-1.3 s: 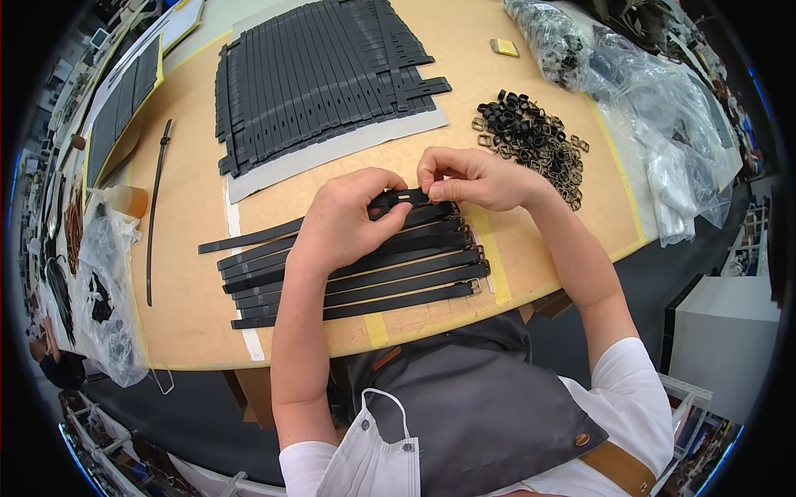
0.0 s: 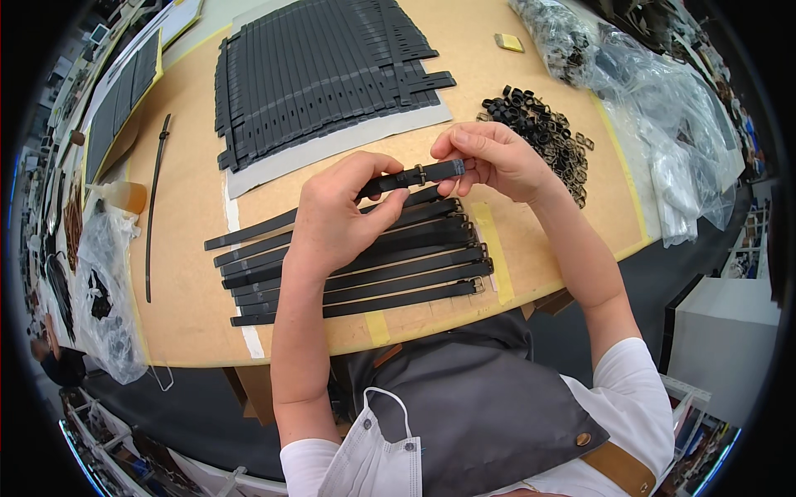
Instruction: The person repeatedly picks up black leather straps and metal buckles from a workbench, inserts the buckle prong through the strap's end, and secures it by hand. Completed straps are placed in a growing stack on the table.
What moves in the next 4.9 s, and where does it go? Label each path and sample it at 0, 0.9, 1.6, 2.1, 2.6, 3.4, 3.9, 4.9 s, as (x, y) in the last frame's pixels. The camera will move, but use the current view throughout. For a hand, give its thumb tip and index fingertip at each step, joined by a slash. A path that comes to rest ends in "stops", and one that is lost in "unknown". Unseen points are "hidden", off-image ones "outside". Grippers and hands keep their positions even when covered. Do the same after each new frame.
black leather strap with metal buckle: (294, 217) (304, 222) (306, 226) (305, 227) (311, 221) (368, 214) (353, 207) (332, 227)
left hand: (400, 194)/(395, 173) (409, 209)/(403, 186) (410, 208)/(404, 189) (411, 209)/(404, 191) (415, 212)/(412, 192) (389, 230)/(389, 212) (371, 216)/(368, 196) (321, 234)/(315, 206)
right hand: (453, 141)/(429, 151) (421, 188)/(423, 197) (420, 191)/(424, 200) (420, 193)/(425, 200) (422, 197)/(427, 204) (427, 218)/(437, 229) (430, 207)/(432, 218) (347, 301)/(343, 224)

